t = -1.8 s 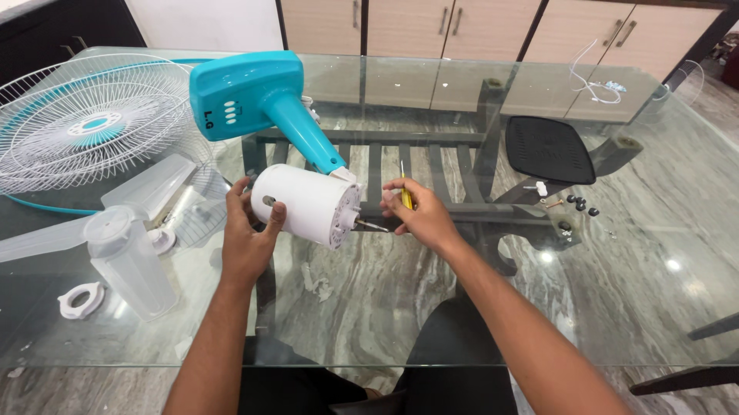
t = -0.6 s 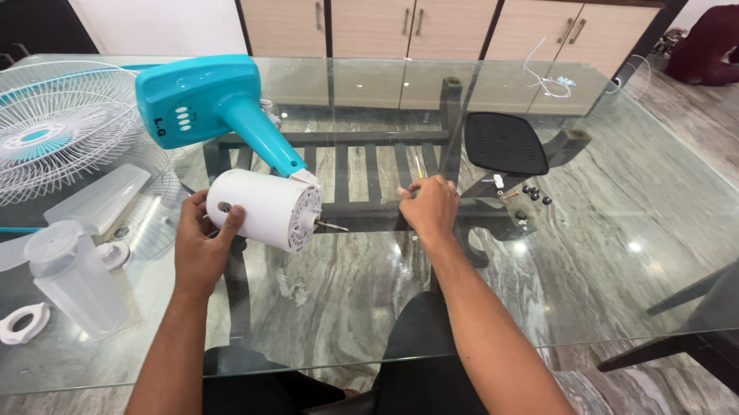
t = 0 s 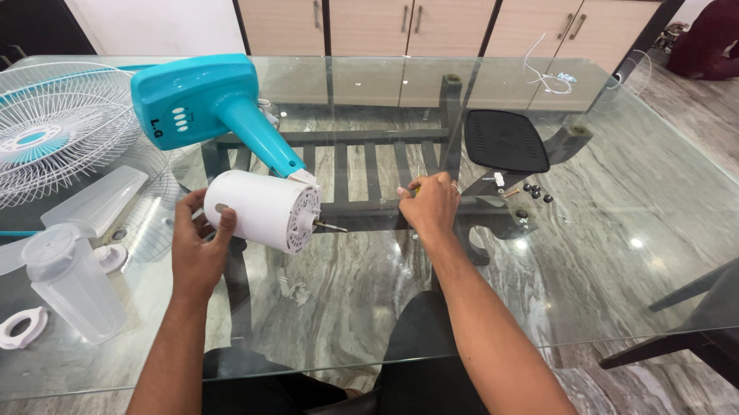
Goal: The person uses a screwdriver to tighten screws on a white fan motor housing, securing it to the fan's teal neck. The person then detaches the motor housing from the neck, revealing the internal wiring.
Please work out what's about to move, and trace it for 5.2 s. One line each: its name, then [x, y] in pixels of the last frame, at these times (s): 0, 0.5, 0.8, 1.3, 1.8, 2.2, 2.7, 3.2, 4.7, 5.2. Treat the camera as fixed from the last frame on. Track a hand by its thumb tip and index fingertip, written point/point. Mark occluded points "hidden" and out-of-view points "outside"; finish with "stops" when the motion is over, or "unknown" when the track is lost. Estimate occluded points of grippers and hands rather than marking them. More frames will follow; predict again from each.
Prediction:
white fan motor housing: [260, 211] [255, 212] [262, 219] [353, 206] [344, 207] [363, 168] [370, 131] [369, 121] [385, 131] [382, 132]
teal fan base with neck: [214, 106] [214, 106] [214, 106] [214, 106] [214, 106] [203, 103] [202, 105] [195, 134] [228, 211] [228, 211]
left hand: [233, 210]/[209, 193] [234, 216]/[205, 187] [251, 226]/[211, 202] [296, 270]/[298, 226] [197, 153]/[137, 134] [184, 154]/[127, 136] [185, 153]/[137, 143] [137, 170]/[169, 206] [331, 143]/[352, 149] [353, 147]/[349, 146]
right hand: [400, 192]/[412, 188] [351, 189]/[355, 179] [337, 232]/[338, 231] [396, 160]/[406, 154] [306, 270]/[309, 213] [360, 225]/[358, 172] [394, 171]/[393, 124] [388, 163]/[415, 113] [384, 162]/[413, 118] [386, 162]/[410, 120]

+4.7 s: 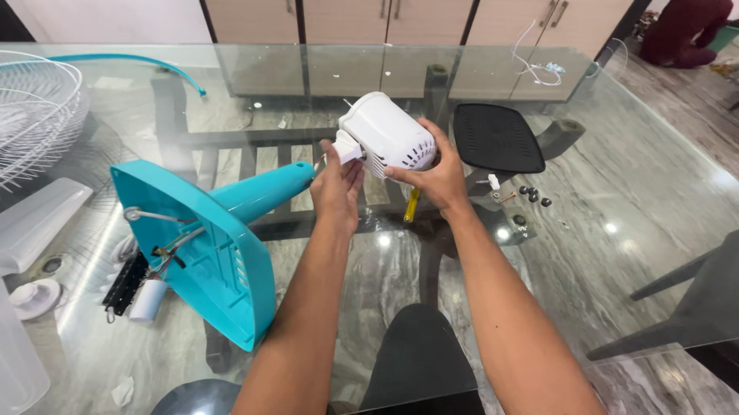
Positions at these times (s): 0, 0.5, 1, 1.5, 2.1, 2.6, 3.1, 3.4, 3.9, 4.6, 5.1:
white fan motor housing: [388, 135] [386, 138] [384, 138] [387, 140] [389, 142] [388, 139] [386, 139] [385, 139] [381, 138] [353, 134] [364, 147]
left hand: [327, 149]/[349, 153] [353, 154]/[347, 152] [351, 155]/[354, 156] [352, 158]/[358, 160] [359, 158]/[366, 168] [341, 165]/[357, 166] [340, 165]/[355, 167] [378, 218]/[376, 224] [453, 353]/[459, 351] outside/[454, 407] [431, 377]/[430, 369]
right hand: [389, 173]/[420, 122] [391, 172]/[416, 123] [390, 176]/[412, 124] [382, 183]/[419, 126] [388, 184]/[416, 131] [386, 184]/[418, 126] [384, 185]/[416, 126] [384, 183]/[415, 123] [380, 185]/[413, 122] [341, 173]/[379, 110] [259, 289]/[249, 224]

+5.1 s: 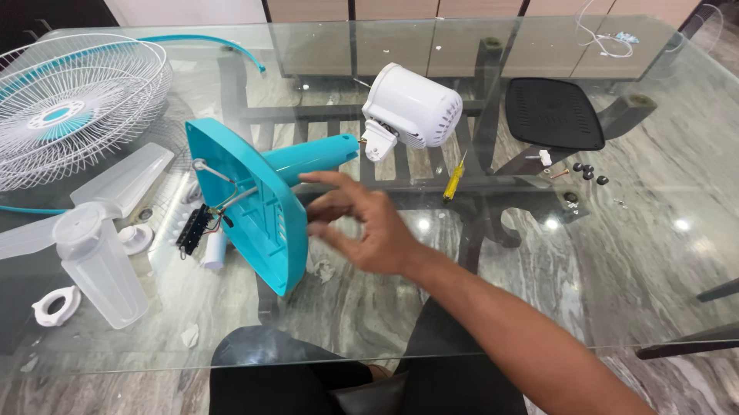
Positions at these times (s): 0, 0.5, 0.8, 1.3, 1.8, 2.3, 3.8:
white fan motor housing: [413, 105] [412, 102] [417, 96] [419, 99] [412, 94] [389, 85] [350, 82]
teal fan base with neck: [259, 196] [259, 196] [218, 150] [273, 159] [311, 197] [330, 200] [356, 184]
black switch block with capacitor: [199, 233] [199, 233] [198, 223] [198, 203] [230, 250] [184, 270] [272, 305]
left hand: [465, 316]/[465, 309] [345, 206]/[340, 201] [176, 111]/[148, 85] [338, 178]/[280, 158] [216, 143]/[194, 135] [275, 201]/[249, 179] [249, 265]/[223, 246]
right hand: [314, 229]/[306, 175] [417, 150]/[462, 108] [420, 147]/[463, 103] [425, 142]/[459, 103] [409, 146]/[451, 99] [405, 122]/[429, 77] [318, 375]/[277, 337]

